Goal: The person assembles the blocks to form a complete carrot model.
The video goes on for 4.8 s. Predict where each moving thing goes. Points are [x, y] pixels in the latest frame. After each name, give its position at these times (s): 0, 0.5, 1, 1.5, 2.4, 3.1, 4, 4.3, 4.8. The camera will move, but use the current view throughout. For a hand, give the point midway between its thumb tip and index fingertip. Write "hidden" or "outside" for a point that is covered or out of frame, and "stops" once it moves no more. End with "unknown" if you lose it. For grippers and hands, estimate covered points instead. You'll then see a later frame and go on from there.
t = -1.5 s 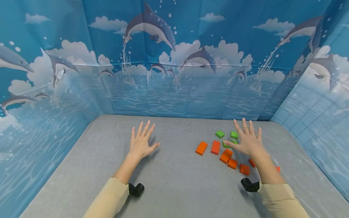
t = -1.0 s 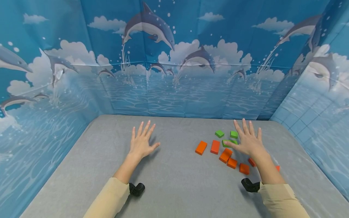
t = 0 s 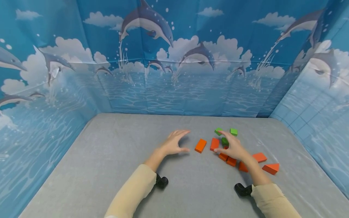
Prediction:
orange rectangular block: [201, 145] [201, 145] [201, 146] [200, 145] [176, 145] stops
red-orange rectangular block: [215, 144] [215, 144] [215, 144] [215, 144] [214, 144] [212, 143] [182, 145] stops
left hand: [195, 141] [206, 145] [206, 146] [205, 145] [181, 145] stops

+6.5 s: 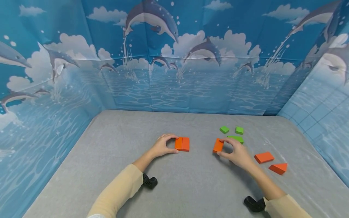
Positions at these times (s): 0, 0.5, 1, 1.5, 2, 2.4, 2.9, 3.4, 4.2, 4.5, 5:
orange rectangular block: [219, 146] [196, 143] [193, 144] stops
small orange square block: [238, 159] [238, 159] [238, 159] [238, 159] [238, 159] [238, 159] [238, 159] [238, 159] [198, 148] [186, 150] [182, 153]
right hand: [224, 147] [201, 144] [198, 145] [198, 145] [201, 143] [231, 145] [243, 160] [245, 160] [205, 149] [192, 151] [188, 152]

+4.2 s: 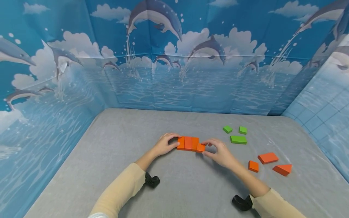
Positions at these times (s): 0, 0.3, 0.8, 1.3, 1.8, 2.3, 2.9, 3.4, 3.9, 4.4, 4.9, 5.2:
small orange square block: [201, 148] [188, 150] [185, 152] stops
small orange square block: [254, 166] [254, 166] [254, 166] [254, 166] [254, 166] [254, 166] [254, 166] [254, 166] [254, 165] [241, 156] [206, 149] [196, 152]
right hand: [208, 149] [195, 150] [191, 152] [190, 153] [190, 153] [192, 152] [236, 150] [255, 162] [257, 166] [244, 156] [211, 151] [201, 152]

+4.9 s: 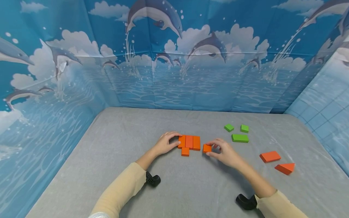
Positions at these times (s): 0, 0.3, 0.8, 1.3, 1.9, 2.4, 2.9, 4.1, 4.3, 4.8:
small orange square block: [207, 148] [197, 151] [193, 151] stops
red-orange rectangular block: [270, 157] [270, 157] [270, 157] [270, 157] [270, 157] [270, 157] [270, 157] [270, 156] [268, 154] [229, 147]
right hand: [212, 150] [202, 151] [197, 152] [197, 153] [197, 153] [209, 145] [259, 138] [278, 155] [277, 154] [239, 148]

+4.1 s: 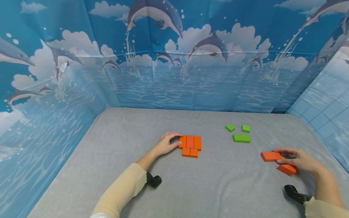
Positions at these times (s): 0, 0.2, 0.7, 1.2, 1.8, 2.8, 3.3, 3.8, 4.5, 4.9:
red-orange rectangular block: [272, 156] [270, 155] [230, 147] [196, 156] [189, 159] stops
right hand: [280, 155] [278, 155] [240, 148] [205, 157] [197, 161] [199, 161] [200, 160] [246, 146] [291, 168] [289, 168]

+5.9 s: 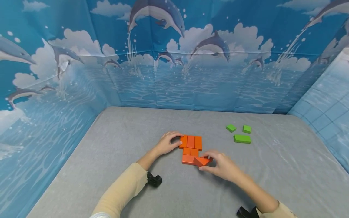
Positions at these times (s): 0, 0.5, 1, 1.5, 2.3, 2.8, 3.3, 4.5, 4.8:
red-orange triangular block: [202, 162] [190, 165] stops
long green rectangular block: [243, 139] [243, 139] [243, 139] [243, 139] [243, 139] [243, 139] [243, 139] [223, 130] [203, 129]
right hand: [205, 164] [193, 167] [192, 166] [192, 166] [192, 167] [206, 150] [247, 133] [232, 131] [212, 129]

